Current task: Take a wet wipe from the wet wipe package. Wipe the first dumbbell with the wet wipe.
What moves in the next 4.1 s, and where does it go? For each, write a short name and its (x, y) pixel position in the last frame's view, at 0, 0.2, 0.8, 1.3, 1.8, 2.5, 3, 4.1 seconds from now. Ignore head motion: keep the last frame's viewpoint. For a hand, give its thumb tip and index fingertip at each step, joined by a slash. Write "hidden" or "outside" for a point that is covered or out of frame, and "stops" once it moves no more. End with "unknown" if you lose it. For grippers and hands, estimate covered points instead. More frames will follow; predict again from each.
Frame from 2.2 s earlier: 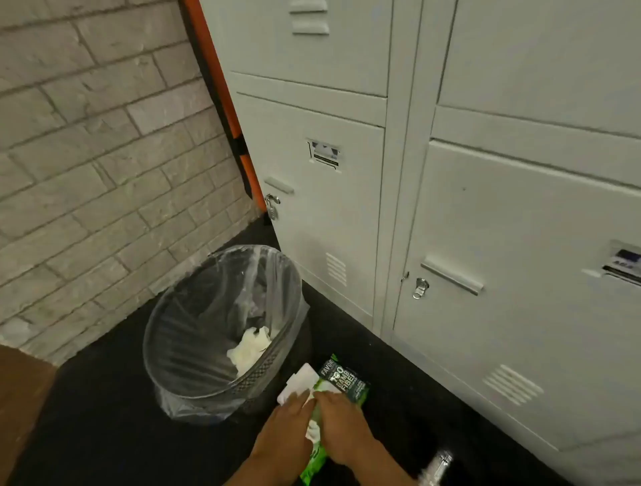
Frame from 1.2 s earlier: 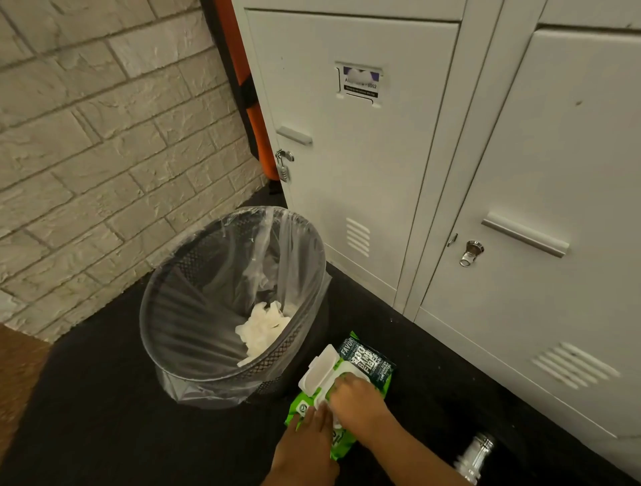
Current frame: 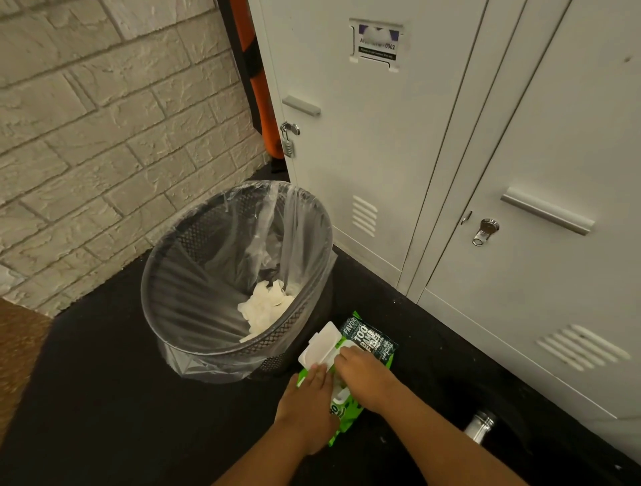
white wet wipe: hidden (341, 373) (367, 332) (497, 473) (563, 430) (482, 475) (439, 476) outside
left hand: (338, 408)/(333, 361) (341, 399)/(330, 352) (377, 338)/(373, 338) (454, 408)/(461, 400) (552, 386)/(573, 402) (453, 482)/(423, 428) outside/(387, 454) outside/(401, 476)
right hand: (347, 370)/(339, 362) (352, 365)/(341, 365) (380, 281)/(389, 302) (595, 356)/(585, 337) (577, 460)/(555, 392) (479, 446)/(461, 430) (443, 472)/(442, 457) outside/(430, 480)

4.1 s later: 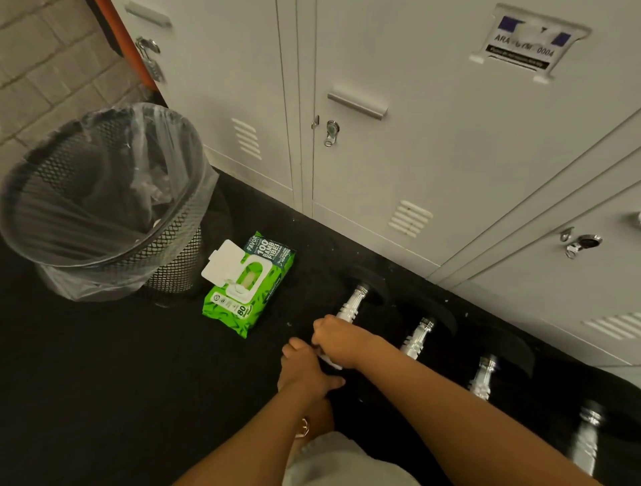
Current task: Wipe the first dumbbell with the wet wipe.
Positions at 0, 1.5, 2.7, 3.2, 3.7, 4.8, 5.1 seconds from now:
white wet wipe: (327, 358) hidden (327, 326) (332, 321) (332, 319) (346, 299) (344, 305)
right hand: (317, 339)/(319, 336) (319, 333)/(320, 332) (331, 321)/(326, 313) (339, 321)/(330, 307) (339, 319)/(333, 305) (356, 301)/(350, 285) (351, 308)/(342, 291)

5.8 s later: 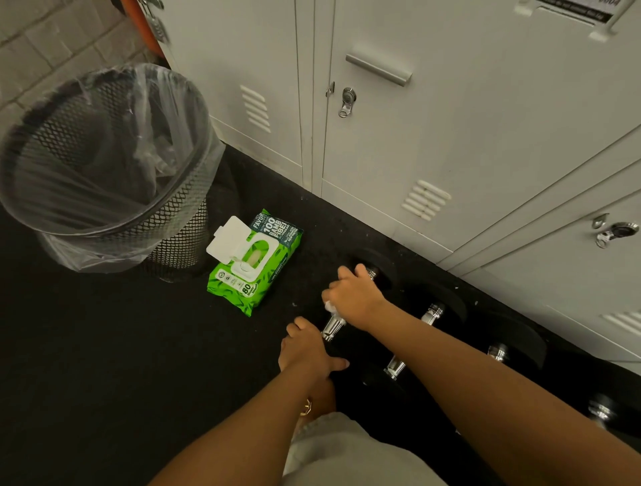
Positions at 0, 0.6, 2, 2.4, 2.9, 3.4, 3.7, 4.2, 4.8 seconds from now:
white wet wipe: (330, 307) (320, 321) (327, 332) (330, 317) (331, 320) (321, 324) (325, 319) (334, 304) (340, 292)
right hand: (336, 302)/(331, 294) (316, 313)/(315, 311) (331, 329)/(322, 325) (331, 313)/(325, 306) (336, 315)/(325, 303) (327, 328)/(318, 321) (332, 323)/(320, 313) (341, 309)/(331, 295) (345, 306)/(339, 287)

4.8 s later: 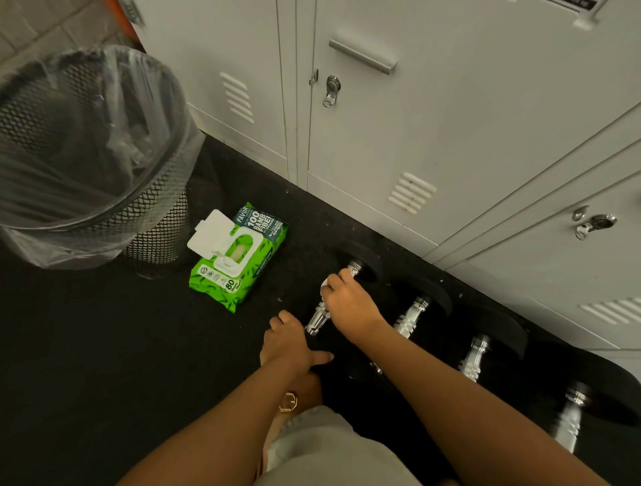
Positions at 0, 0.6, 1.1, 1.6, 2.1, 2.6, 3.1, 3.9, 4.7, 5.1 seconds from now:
white wet wipe: (325, 287) (338, 274) (340, 270) (341, 274) (327, 289) (324, 295) (317, 308) (313, 324) (325, 317) (317, 323)
right hand: (331, 300)/(325, 282) (341, 291)/(337, 266) (344, 284)/(341, 263) (345, 287)/(340, 265) (335, 302)/(325, 279) (334, 306)/(321, 285) (324, 317)/(311, 303) (323, 346)/(311, 337) (332, 322)/(322, 311) (326, 331)/(317, 324)

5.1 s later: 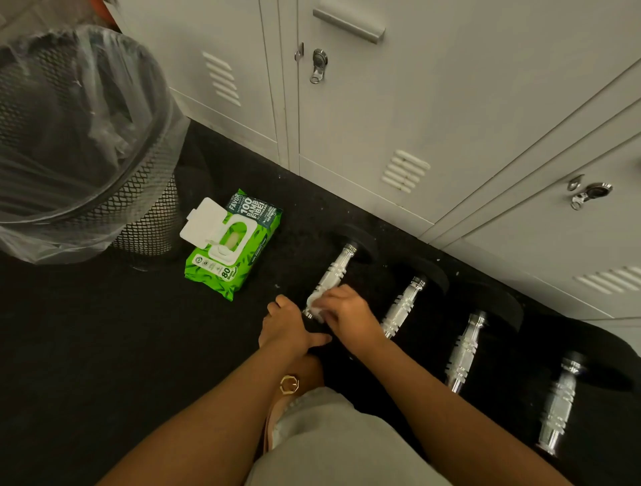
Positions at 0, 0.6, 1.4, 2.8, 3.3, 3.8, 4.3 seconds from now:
white wet wipe: (316, 307) (332, 292) (327, 297) (342, 272) (344, 265) (345, 264) (347, 259)
right hand: (325, 314)/(315, 307) (343, 289)/(333, 278) (337, 297)/(326, 286) (351, 273)/(346, 263) (354, 265)/(351, 253) (356, 267)/(353, 253) (358, 262)/(355, 249)

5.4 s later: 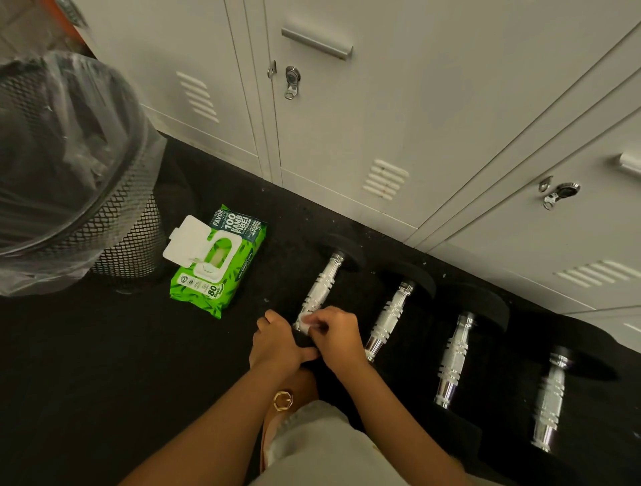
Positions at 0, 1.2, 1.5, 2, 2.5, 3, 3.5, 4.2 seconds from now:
white wet wipe: (303, 324) (312, 326) (312, 326) (321, 311) (314, 327) (320, 318) (324, 306) (331, 293)
right hand: (316, 325)/(306, 316) (322, 330)/(317, 327) (323, 328)/(317, 325) (323, 312)/(317, 314) (316, 328)/(315, 325) (326, 321)/(319, 315) (323, 303)/(323, 305) (331, 291)/(331, 292)

